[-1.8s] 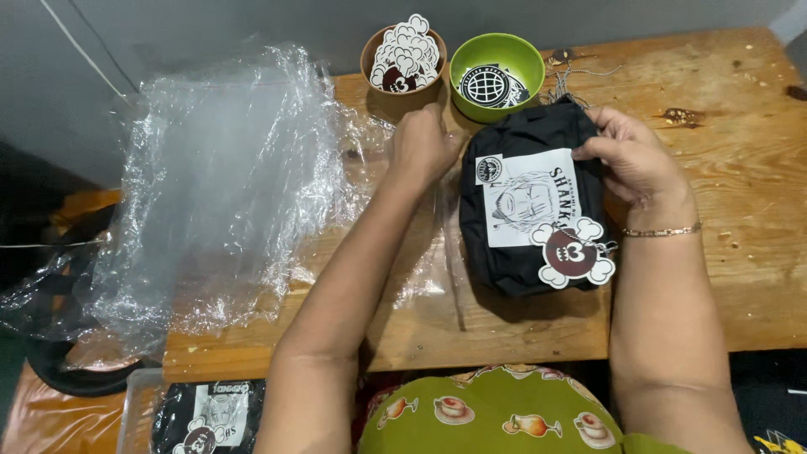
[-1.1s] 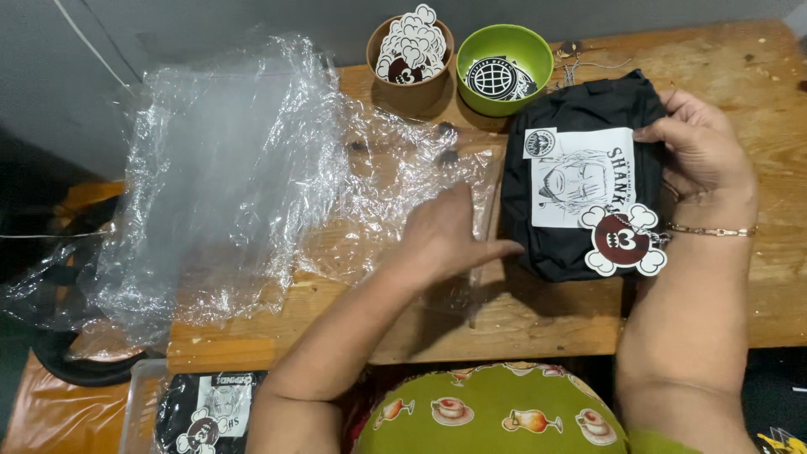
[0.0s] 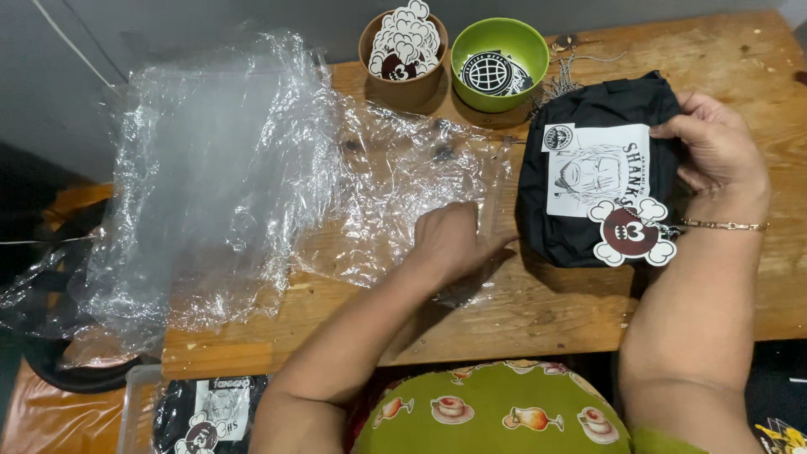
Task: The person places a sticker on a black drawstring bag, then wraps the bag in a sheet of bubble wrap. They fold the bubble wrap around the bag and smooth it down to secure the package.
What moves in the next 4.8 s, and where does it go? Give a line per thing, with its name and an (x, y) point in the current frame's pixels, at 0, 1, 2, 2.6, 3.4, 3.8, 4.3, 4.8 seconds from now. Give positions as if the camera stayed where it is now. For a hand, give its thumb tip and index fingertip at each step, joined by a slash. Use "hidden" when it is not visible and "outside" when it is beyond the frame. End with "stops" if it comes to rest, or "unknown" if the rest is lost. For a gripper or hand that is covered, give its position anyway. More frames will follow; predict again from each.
black printed pouch with skull tag: (599, 172) (565, 192) (548, 203) (520, 192) (492, 194) (477, 190) (461, 194) (430, 198)
clear plastic bag: (406, 199) (386, 191) (400, 204) (414, 195) (405, 190) (401, 192) (398, 195) (395, 198)
left hand: (520, 232)/(474, 232) (449, 185)/(442, 159) (474, 208)/(472, 206) (503, 207)/(487, 196) (472, 184)/(443, 150) (452, 177)/(431, 154) (463, 179)/(430, 152) (486, 194)/(453, 162)
right hand: (651, 134)/(667, 112) (610, 149)/(613, 118) (579, 155)/(583, 133) (552, 156)/(553, 134) (521, 159)/(526, 137) (515, 180)/(521, 143) (514, 182)/(516, 150) (487, 190)/(491, 160)

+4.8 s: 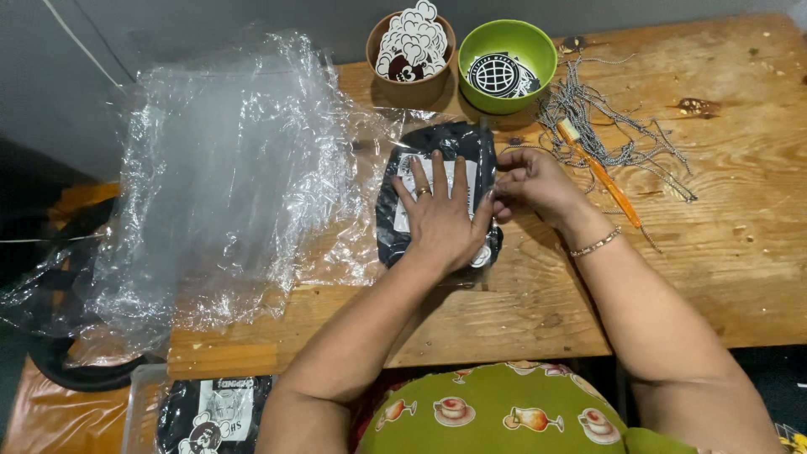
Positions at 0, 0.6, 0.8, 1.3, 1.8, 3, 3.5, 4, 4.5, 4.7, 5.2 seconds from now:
black printed pouch with skull tag: (436, 199) (411, 202) (409, 202) (430, 195) (430, 182) (411, 181) (411, 182) (412, 183) (419, 185) (427, 190) (424, 189)
clear plastic bag: (401, 199) (398, 202) (398, 202) (413, 194) (412, 186) (407, 185) (407, 185) (408, 185) (415, 185) (420, 190) (420, 189)
left hand: (494, 196)/(460, 164) (500, 197)/(465, 163) (498, 200)/(464, 166) (509, 199)/(480, 159) (525, 224)/(485, 176) (509, 201)/(469, 167) (504, 200)/(471, 167) (513, 207)/(478, 167) (516, 205)/(482, 165) (499, 194)/(461, 165) (496, 191)/(454, 169)
right hand: (493, 191)/(497, 161) (468, 198)/(460, 175) (476, 203)/(468, 181) (481, 195)/(480, 190) (486, 190)/(489, 184) (484, 165)/(465, 161) (494, 152)/(494, 159) (474, 190)/(478, 179) (483, 187)/(488, 178) (499, 175)/(508, 170) (476, 170)/(494, 163)

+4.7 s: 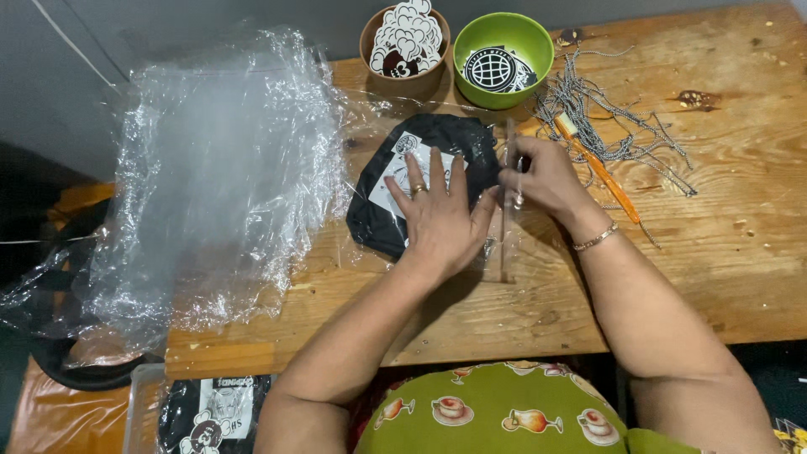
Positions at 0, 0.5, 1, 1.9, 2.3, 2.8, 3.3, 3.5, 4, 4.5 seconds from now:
black printed pouch with skull tag: (422, 188) (420, 187) (419, 188) (423, 183) (463, 183) (427, 196) (417, 198) (410, 200) (404, 204) (371, 193)
clear plastic bag: (416, 188) (416, 187) (414, 188) (418, 183) (434, 186) (414, 198) (406, 198) (401, 200) (399, 204) (394, 197)
left hand: (495, 192)/(457, 162) (491, 188)/(449, 166) (491, 203)/(448, 168) (495, 187)/(451, 160) (503, 195)/(463, 155) (507, 203)/(470, 159) (504, 196)/(470, 163) (505, 198)/(469, 163) (508, 203)/(475, 168) (510, 206)/(469, 166)
right hand: (496, 171)/(505, 166) (473, 167)/(491, 159) (485, 172)/(481, 161) (487, 174)/(486, 165) (525, 168)/(525, 156) (478, 196)/(479, 164) (470, 188)/(466, 161) (473, 184)/(470, 160) (466, 189)/(462, 177) (463, 198)/(463, 178)

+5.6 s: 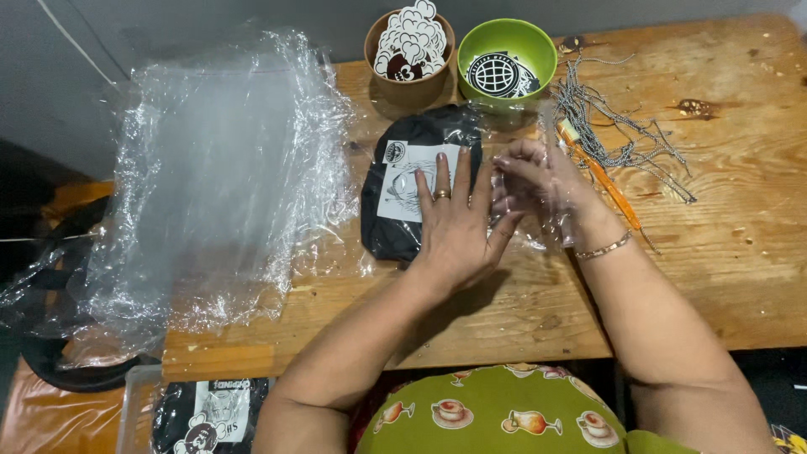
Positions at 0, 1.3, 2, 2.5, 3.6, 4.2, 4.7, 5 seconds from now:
black printed pouch with skull tag: (424, 184) (469, 175) (512, 250) (495, 255) (479, 219) (482, 207) (470, 208) (479, 202)
clear plastic bag: (448, 187) (485, 174) (540, 196) (523, 179) (482, 167) (480, 168) (471, 169) (473, 165)
left hand: (524, 217)/(490, 163) (475, 230)/(444, 133) (472, 207)/(421, 98) (421, 156)/(417, 155) (411, 149)/(411, 143) (383, 127)/(392, 131) (366, 122)/(377, 120) (395, 125)/(393, 134)
right hand: (486, 162)/(483, 166) (535, 143)/(522, 116) (619, 187)/(577, 150) outside/(649, 25) (557, 141)/(546, 128) (586, 102)/(569, 115) (601, 92)/(563, 115) (570, 118)/(570, 121)

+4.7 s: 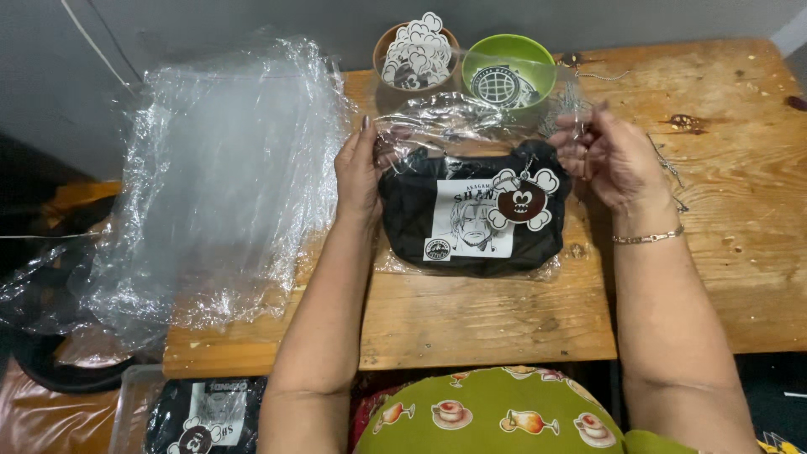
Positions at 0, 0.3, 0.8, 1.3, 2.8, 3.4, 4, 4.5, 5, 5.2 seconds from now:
black printed pouch with skull tag: (473, 212) (482, 206) (476, 140) (470, 141) (468, 191) (468, 187) (469, 191) (475, 200) (464, 199) (464, 198)
clear plastic bag: (474, 174) (477, 171) (479, 115) (478, 114) (468, 184) (468, 183) (467, 188) (473, 195) (464, 195) (464, 195)
left hand: (375, 126)/(384, 126) (403, 130)/(401, 139) (398, 94)/(390, 88) (373, 116)/(376, 118) (395, 187)/(390, 188) (388, 192)/(375, 177) (386, 198)/(364, 175) (398, 172)/(403, 155) (478, 214)/(467, 175) (469, 220)/(465, 175)
right hand: (599, 104)/(563, 125) (570, 128)/(569, 131) (590, 70)/(597, 68) (587, 104)/(591, 99) (547, 150)/(550, 167) (520, 165)/(535, 161) (529, 160)/(537, 164) (532, 161)/(549, 158) (527, 140)/(553, 117) (471, 182)/(498, 117)

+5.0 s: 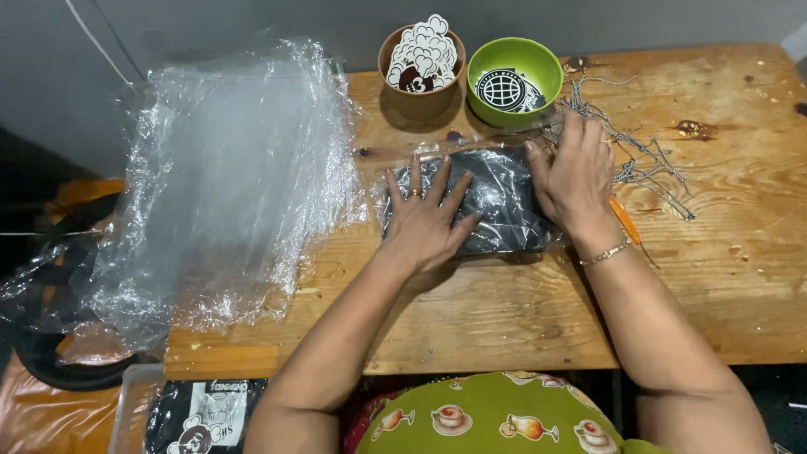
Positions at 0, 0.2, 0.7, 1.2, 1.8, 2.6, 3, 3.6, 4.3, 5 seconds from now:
black printed pouch with skull tag: (467, 203) (466, 203) (465, 200) (466, 201) (467, 202) (458, 203) (465, 202) (459, 203) (465, 185) (461, 156)
clear plastic bag: (467, 199) (466, 199) (465, 197) (466, 199) (467, 200) (459, 200) (465, 199) (459, 201) (465, 182) (464, 159)
left hand: (480, 219)/(470, 179) (471, 224)/(467, 179) (459, 216)/(448, 173) (457, 202)/(440, 169) (451, 207)/(428, 168) (457, 212)/(428, 168) (457, 213)/(429, 169) (453, 212)/(427, 170) (394, 168)/(409, 155) (378, 177)/(387, 177)
right hand: (531, 144)/(557, 122) (474, 187)/(502, 122) (452, 210)/(457, 167) (484, 182)/(493, 148) (482, 187)/(496, 150) (450, 214)/(464, 165) (457, 205)/(460, 169) (495, 277)/(488, 180) (530, 184)/(537, 163) (543, 170)/(542, 145)

